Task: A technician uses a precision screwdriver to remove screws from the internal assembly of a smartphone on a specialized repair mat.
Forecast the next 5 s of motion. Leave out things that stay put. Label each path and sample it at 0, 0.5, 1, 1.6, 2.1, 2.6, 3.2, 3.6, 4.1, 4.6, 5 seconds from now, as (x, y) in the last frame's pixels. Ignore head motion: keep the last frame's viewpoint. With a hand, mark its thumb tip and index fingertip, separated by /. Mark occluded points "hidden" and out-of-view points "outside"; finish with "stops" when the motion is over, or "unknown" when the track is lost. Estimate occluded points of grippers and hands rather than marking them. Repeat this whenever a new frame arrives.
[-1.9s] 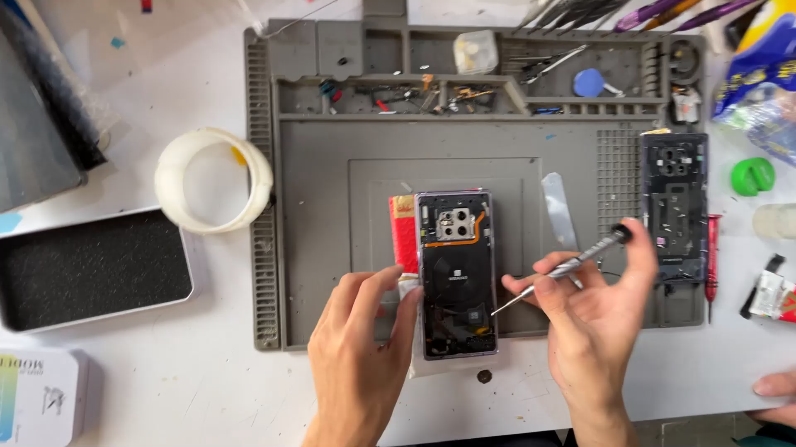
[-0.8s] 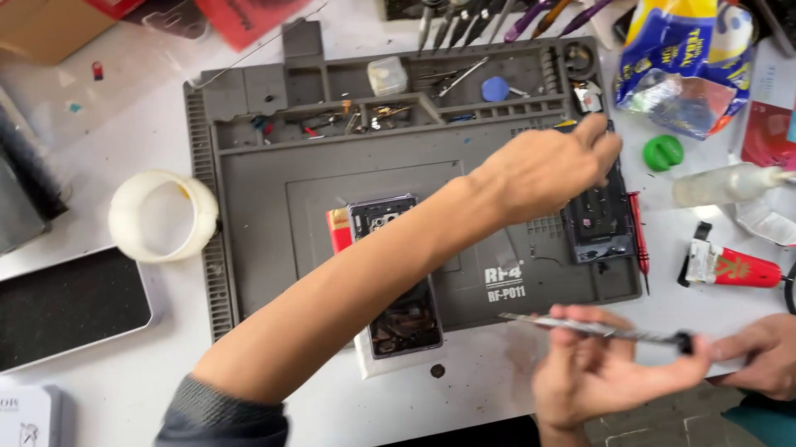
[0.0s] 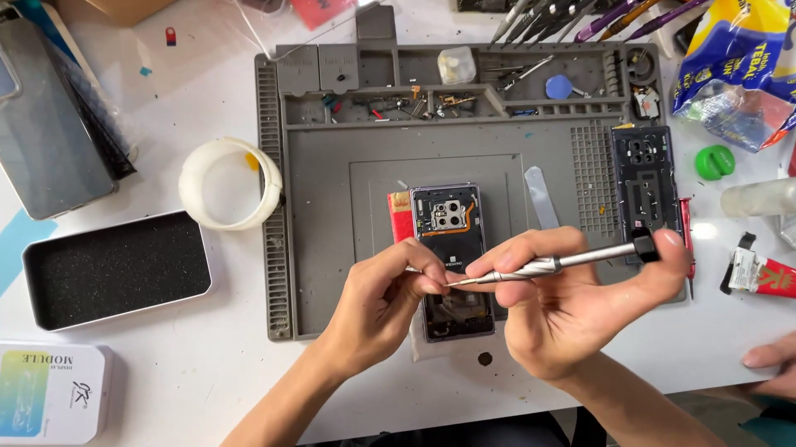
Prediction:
silver precision screwdriver with black cap: (553, 263) (453, 199) (442, 206) (451, 214) (437, 209) (477, 192) (469, 214) (470, 211) (469, 204) (481, 193) (474, 198)
left hand: (429, 272)/(436, 286) (392, 227)/(417, 228) (388, 228)/(417, 224) (443, 275)/(428, 236) (443, 273)/(428, 236) (444, 273)/(425, 237) (405, 232)/(407, 231) (417, 226)/(402, 232) (410, 222)/(406, 226) (417, 235)/(401, 240) (417, 243)/(413, 258)
right hand: (513, 267)/(637, 244) (450, 208)/(480, 176) (434, 221)/(455, 187) (466, 219)/(482, 206) (439, 229)/(461, 197) (465, 202)/(516, 164) (450, 242)/(494, 173) (450, 238)/(496, 161) (449, 228)/(496, 146) (459, 207)/(528, 158) (461, 208)/(518, 166)

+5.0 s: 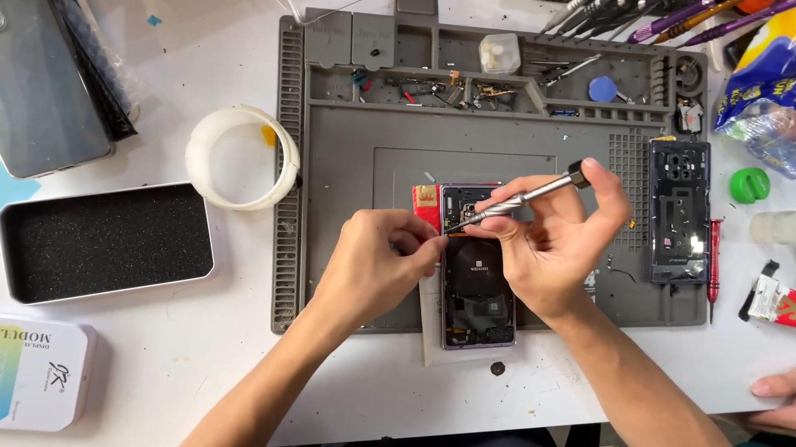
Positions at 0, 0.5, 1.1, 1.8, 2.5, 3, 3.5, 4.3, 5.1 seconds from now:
silver precision screwdriver with black cap: (517, 201) (512, 207) (489, 238) (500, 213) (476, 221) (451, 223) (455, 226) (615, 206) (619, 295)
left hand: (442, 242)/(436, 258) (433, 252)/(432, 243) (455, 278)/(446, 246) (443, 273)/(445, 247) (432, 281)/(445, 251) (444, 281)/(440, 261) (446, 281)/(441, 256) (443, 289)/(447, 249) (456, 262)/(457, 251)
right hand: (498, 211)/(579, 172) (496, 216)/(569, 183) (470, 245)/(527, 238) (484, 220)/(544, 195) (451, 230)/(472, 235) (449, 233)/(478, 235) (449, 237)/(459, 227) (594, 215)/(595, 213) (607, 315)/(587, 294)

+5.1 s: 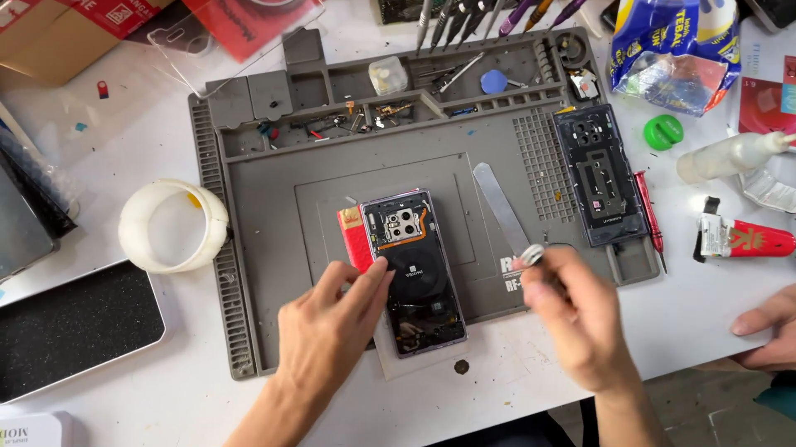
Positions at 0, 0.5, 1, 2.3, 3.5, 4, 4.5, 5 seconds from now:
silver precision screwdriver with black cap: (542, 268) (517, 267) hidden (389, 328) (417, 301) (427, 303) (572, 295) (628, 303)
left hand: (387, 274)/(381, 264) (386, 286)/(384, 258) (390, 283)/(379, 256) (359, 335)/(361, 310) (380, 325)/(364, 311) (384, 326)/(366, 305) (397, 290)/(382, 255) (386, 270)/(386, 262)
right hand: (534, 290)/(516, 275) (514, 279)/(496, 273) (454, 273)/(399, 251) (378, 293)/(370, 253) (379, 293)/(371, 262) (397, 271)/(383, 259) (537, 288)/(524, 271) (590, 264)/(587, 256)

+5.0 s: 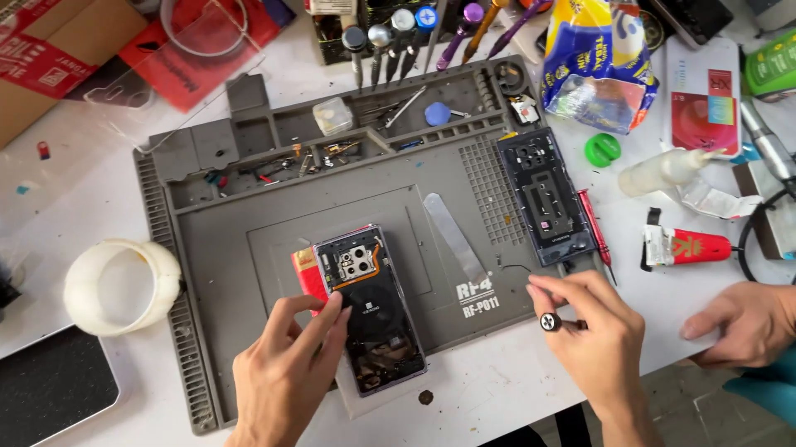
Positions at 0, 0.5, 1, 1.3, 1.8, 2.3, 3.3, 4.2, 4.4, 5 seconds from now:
silver precision screwdriver with black cap: (572, 324) (494, 355) (537, 290) (515, 276) (367, 302) (374, 347) (349, 339) (326, 320) (351, 302) (512, 211)
left hand: (339, 309)/(337, 301) (306, 315)/(299, 332) (297, 319)/(285, 344) (301, 326)/(292, 347) (319, 329)/(320, 325) (298, 306)/(314, 327) (331, 352)/(334, 346) unknown
right hand: (537, 286)/(533, 279) (463, 319)/(460, 319) (503, 265)/(502, 254) (521, 270)/(501, 261) (367, 298)/(348, 309) (317, 315)/(312, 303) (330, 301)/(321, 293) (316, 287)/(305, 279) (324, 285)/(316, 278) (491, 221)/(498, 218)

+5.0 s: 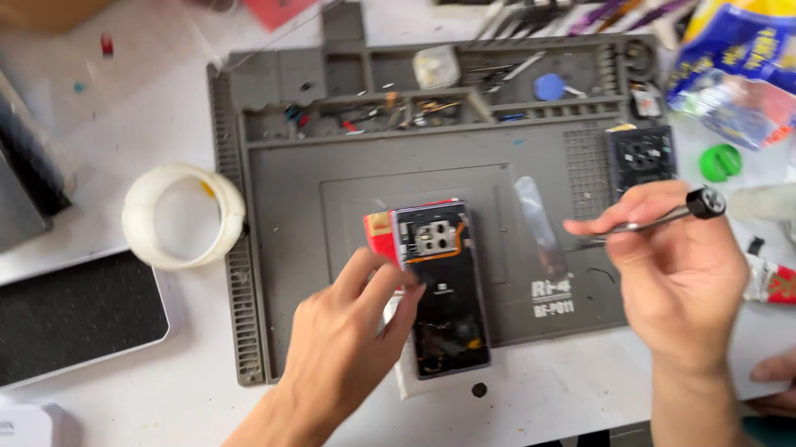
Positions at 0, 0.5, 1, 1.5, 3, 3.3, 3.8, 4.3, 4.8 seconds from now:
silver precision screwdriver with black cap: (647, 223) (635, 285) outside (561, 348) (414, 266) (416, 276) (423, 269) (424, 264) (415, 256)
left hand: (414, 287)/(407, 291) (483, 219)/(483, 232) (514, 298)/(512, 312) (435, 324)/(438, 348) (368, 260)/(397, 256) (369, 250)/(389, 245) (429, 325)/(425, 299) (424, 310)/(411, 280) (425, 309)/(413, 281)
right hand: (616, 230)/(625, 228) (607, 288)/(692, 276) (715, 332)/outside (508, 371)/(666, 337) (403, 276)/(422, 254) (420, 275)/(430, 269) (429, 265)/(443, 262) (430, 260)/(442, 266) (411, 272)/(438, 238)

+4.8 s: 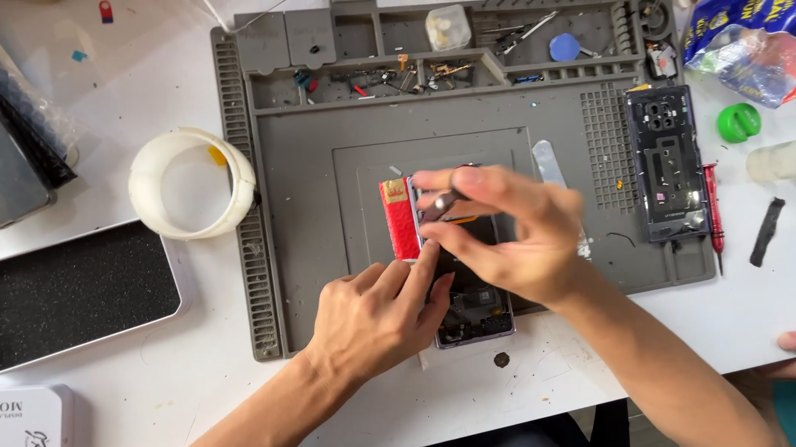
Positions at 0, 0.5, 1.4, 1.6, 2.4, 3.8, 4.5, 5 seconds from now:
silver precision screwdriver with black cap: (440, 205) (652, 139) outside outside outside (569, 229) (552, 164) (529, 163)
left hand: (444, 273)/(431, 244) (445, 270)/(433, 240) (609, 152)/(597, 165) (624, 149)/(634, 152) (512, 204)/(494, 229) (449, 249)/(457, 256) (389, 215)/(407, 212) (395, 221)/(413, 221)
right hand: (433, 227)/(467, 180) (584, 156)/(793, 78) outside outside outside (519, 251)/(658, 204) (532, 168)/(624, 132) (511, 166)/(586, 131)

